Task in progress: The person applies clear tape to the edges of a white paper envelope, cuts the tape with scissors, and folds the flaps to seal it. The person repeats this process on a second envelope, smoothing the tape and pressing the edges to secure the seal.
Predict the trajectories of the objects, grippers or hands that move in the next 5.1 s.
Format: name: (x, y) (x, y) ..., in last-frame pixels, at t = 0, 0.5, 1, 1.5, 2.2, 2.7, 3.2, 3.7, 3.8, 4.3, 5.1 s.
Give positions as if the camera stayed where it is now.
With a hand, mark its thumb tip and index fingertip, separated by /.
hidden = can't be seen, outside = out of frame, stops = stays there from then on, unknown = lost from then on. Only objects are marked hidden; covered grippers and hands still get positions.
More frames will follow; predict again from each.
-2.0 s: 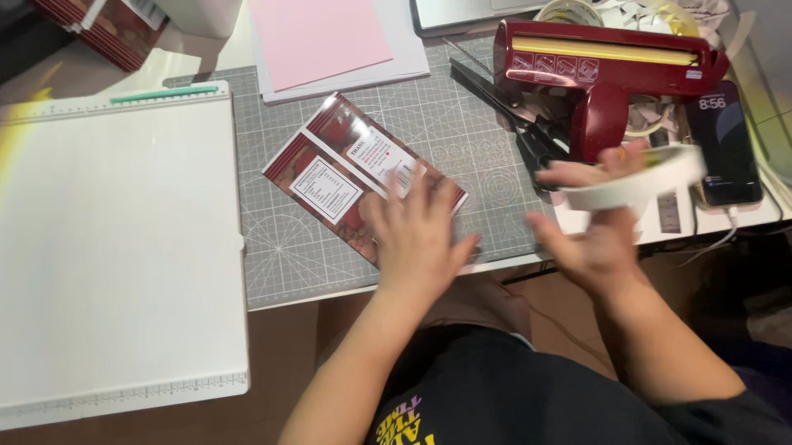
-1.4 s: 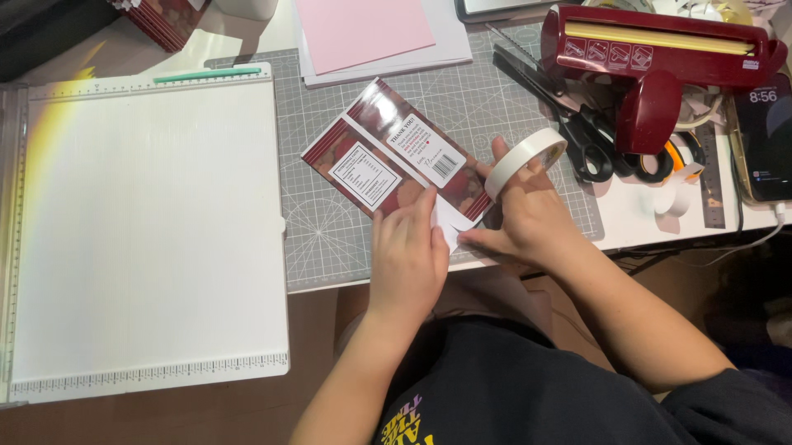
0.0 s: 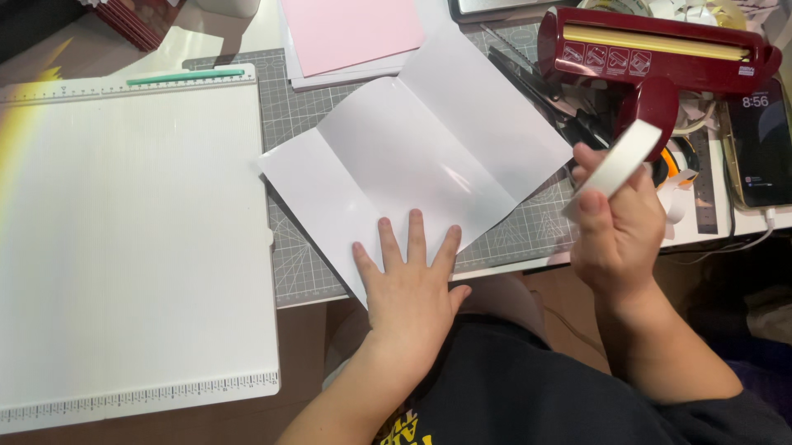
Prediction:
glossy folded paper wrapper, red print and white inside: (415, 171) (407, 170) (406, 173) (416, 167) (401, 133) (418, 133) (412, 137) stops
white tape roll: (613, 169) (497, 188) (509, 193) (524, 183) (517, 177) (515, 168) (495, 176) (496, 172) (495, 173) (492, 174) (533, 134)
left hand: (468, 290)/(454, 226) (455, 259)/(420, 208) (449, 247)/(442, 254) (400, 122)/(363, 114) (351, 72)/(352, 77) (423, 209)/(439, 181) (421, 223)/(434, 190) (415, 212)/(432, 189) (417, 214)/(432, 188) (429, 228)/(432, 188) (432, 229)/(433, 185)
right hand: (593, 194)/(586, 152) (527, 201)/(488, 200) (485, 220)/(485, 183) (480, 230)/(483, 215) (479, 231)/(479, 213) (467, 211)/(475, 192) (458, 222)/(463, 205) (458, 217)/(464, 198) (456, 216)/(462, 199) (457, 216)/(458, 201) (499, 179)/(503, 163)

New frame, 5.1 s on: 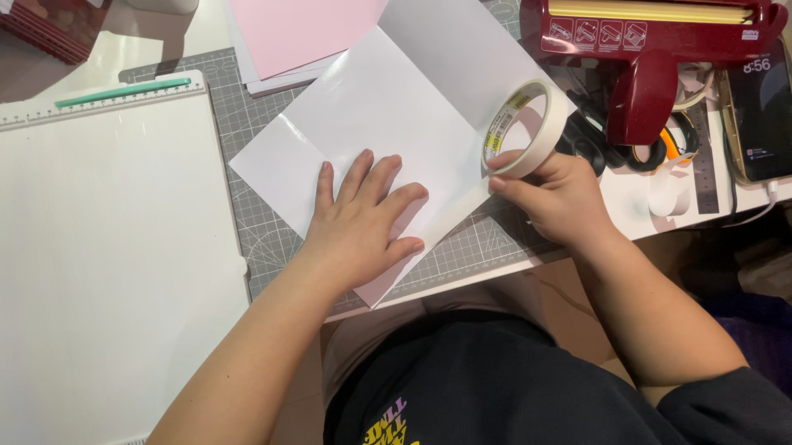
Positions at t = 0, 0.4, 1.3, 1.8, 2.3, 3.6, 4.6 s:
white tape roll: (525, 130) (515, 135) (498, 141) (504, 141) (497, 175) (516, 160) (446, 197)
left hand: (423, 242)/(419, 193) (423, 242)/(420, 193) (485, 257)/(471, 198) (425, 291)/(413, 249) (433, 301)/(427, 277) (496, 253)/(468, 205) (414, 298)/(375, 261)
right hand: (491, 182)/(493, 163) (488, 182)/(492, 172) (484, 182)/(481, 172) (489, 182)/(485, 173) (472, 221)/(464, 206) (487, 196)/(484, 183) (642, 158)/(641, 147)

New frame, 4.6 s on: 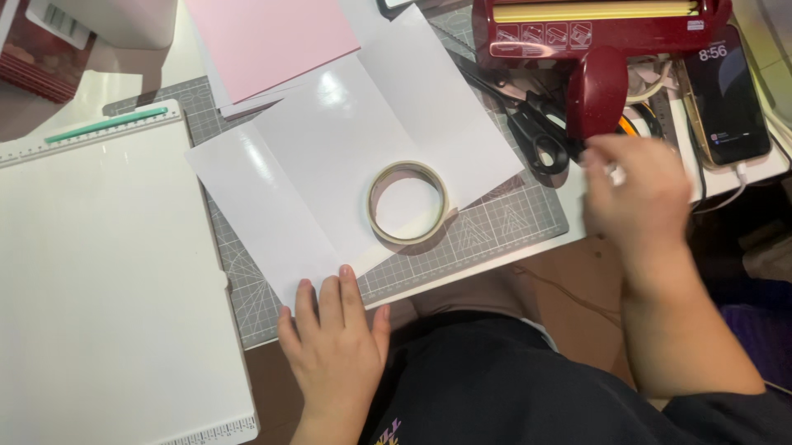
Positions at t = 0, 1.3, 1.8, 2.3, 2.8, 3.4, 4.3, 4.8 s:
glossy folded paper wrapper, red print and white inside: (353, 161) (347, 169) (346, 167) (344, 171) (344, 169) (356, 178) stops
white tape roll: (407, 203) (401, 207) (401, 205) (392, 214) (386, 210) (370, 212) (369, 211) (524, 233)
orange and black scissors: (626, 124) (718, 218) (538, 305) (516, 286) (512, 287) (598, 238) (555, 160) (562, 160)
left hand: (382, 302)/(343, 269) (397, 239)/(399, 243) (395, 238)/(398, 256) (416, 249)/(400, 253) (411, 244)/(398, 248) (408, 241)/(435, 221) (407, 234)/(411, 208) (490, 276)/(457, 218)
right hand: (595, 153)/(593, 142) (707, 283)/(747, 213) (582, 329)/(516, 326) (559, 298)/(505, 304) (546, 298)/(500, 315) (606, 280)/(583, 235) (573, 189)/(573, 154) (513, 315)/(498, 220)

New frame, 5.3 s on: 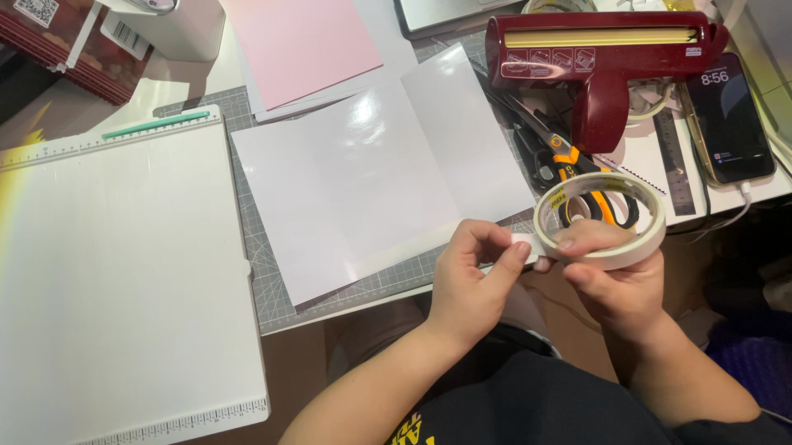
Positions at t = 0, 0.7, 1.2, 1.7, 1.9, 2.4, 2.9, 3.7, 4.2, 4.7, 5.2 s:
glossy folded paper wrapper, red print and white inside: (377, 177) (372, 183) (373, 243) (365, 247) (375, 224) (368, 177) (358, 169) stops
white tape roll: (599, 221) (732, 189) (633, 179) (506, 237) (534, 202) (476, 174) (477, 176) (470, 182) stops
left hand: (524, 250)/(507, 244) (500, 191)/(517, 163) (391, 427)/(399, 380) (327, 347)/(301, 285) (282, 306)/(292, 239) (273, 203)/(299, 159) (410, 265)/(416, 216) (406, 269)/(415, 223) (402, 289)/(401, 259) (419, 299)/(410, 259) (419, 288)/(417, 253)
right hand: (572, 272)/(564, 249) (631, 207)/(663, 192) (565, 241)/(576, 209) (489, 306)/(484, 279) (512, 270)/(506, 241) (439, 231)/(442, 202) (435, 230)/(435, 208) (432, 232)/(431, 214) (433, 232)/(436, 212) (440, 231)/(437, 219) (440, 230)/(438, 219)

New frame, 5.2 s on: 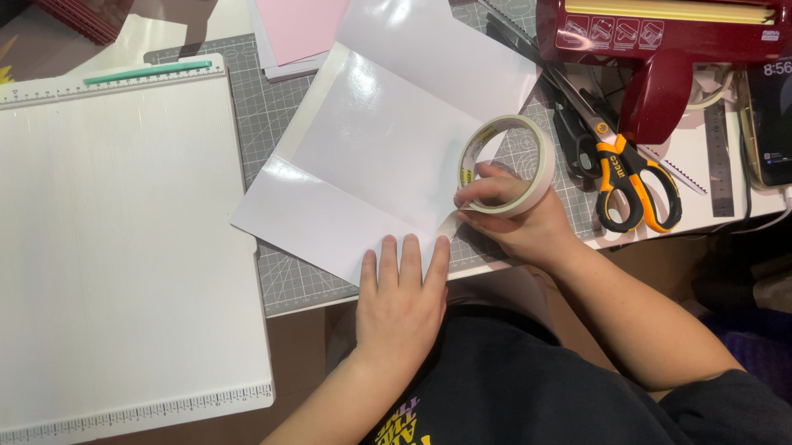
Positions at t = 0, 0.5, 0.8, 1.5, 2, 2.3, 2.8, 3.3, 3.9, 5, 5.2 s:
glossy folded paper wrapper, red print and white inside: (381, 142) (383, 137) (384, 139) (383, 139) (367, 158) (369, 158) (367, 158) (367, 157) (366, 157) (376, 156) (377, 160)
white tape roll: (506, 164) (518, 125) (516, 123) (515, 133) (488, 173) (489, 172) (520, 141) (510, 131) (492, 133) (438, 164) (438, 164)
left hand: (438, 277)/(442, 240) (426, 270)/(442, 241) (427, 269)/(443, 239) (428, 276)/(442, 241) (384, 306)/(381, 264) (449, 263)/(427, 229) (483, 254)/(434, 216) (485, 250)/(433, 214) (513, 238)/(464, 178) (426, 290)/(399, 282) (461, 240)/(437, 212)
right hand: (465, 215)/(464, 204) (468, 184)/(467, 166) (474, 189)/(476, 164) (465, 183)/(472, 153) (443, 211)/(447, 188) (448, 212)/(444, 193) (468, 183)/(467, 163) (478, 173)/(479, 160) (477, 172)/(479, 165) (638, 185)/(634, 151) (627, 197)/(634, 143)

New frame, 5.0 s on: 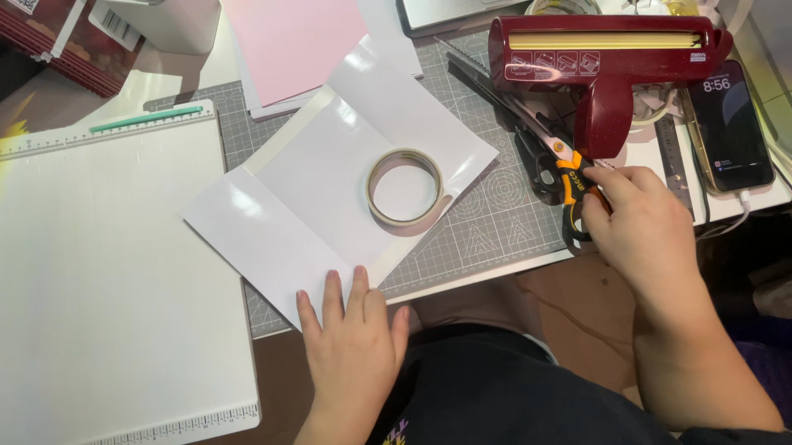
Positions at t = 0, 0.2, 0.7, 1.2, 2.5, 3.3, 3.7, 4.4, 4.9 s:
glossy folded paper wrapper, red print and white inside: (346, 183) (345, 186) (342, 191) (337, 193) (347, 185) (346, 187) (346, 187) (356, 200) (370, 175)
white tape roll: (405, 188) (405, 188) (399, 191) (393, 199) (379, 208) (449, 201) (514, 172) (565, 141) (578, 146)
orange and black scissors: (573, 173) (573, 175) (541, 275) (521, 269) (583, 209) (573, 178) stops
left hand: (401, 305)/(376, 298) (429, 256)/(405, 230) (396, 230)/(407, 225) (411, 234)/(411, 230) (430, 239)/(445, 194) (465, 246)/(469, 228) (412, 268)/(432, 242) (340, 291)/(337, 280) (398, 216)/(377, 172)
right hand: (595, 197)/(588, 166) (586, 208)/(588, 159) (577, 298)/(527, 255) (556, 273)/(511, 262) (603, 244)/(583, 195) (518, 230)/(503, 202) (545, 207)/(537, 199) (598, 175)/(595, 161) (602, 188)/(600, 172)

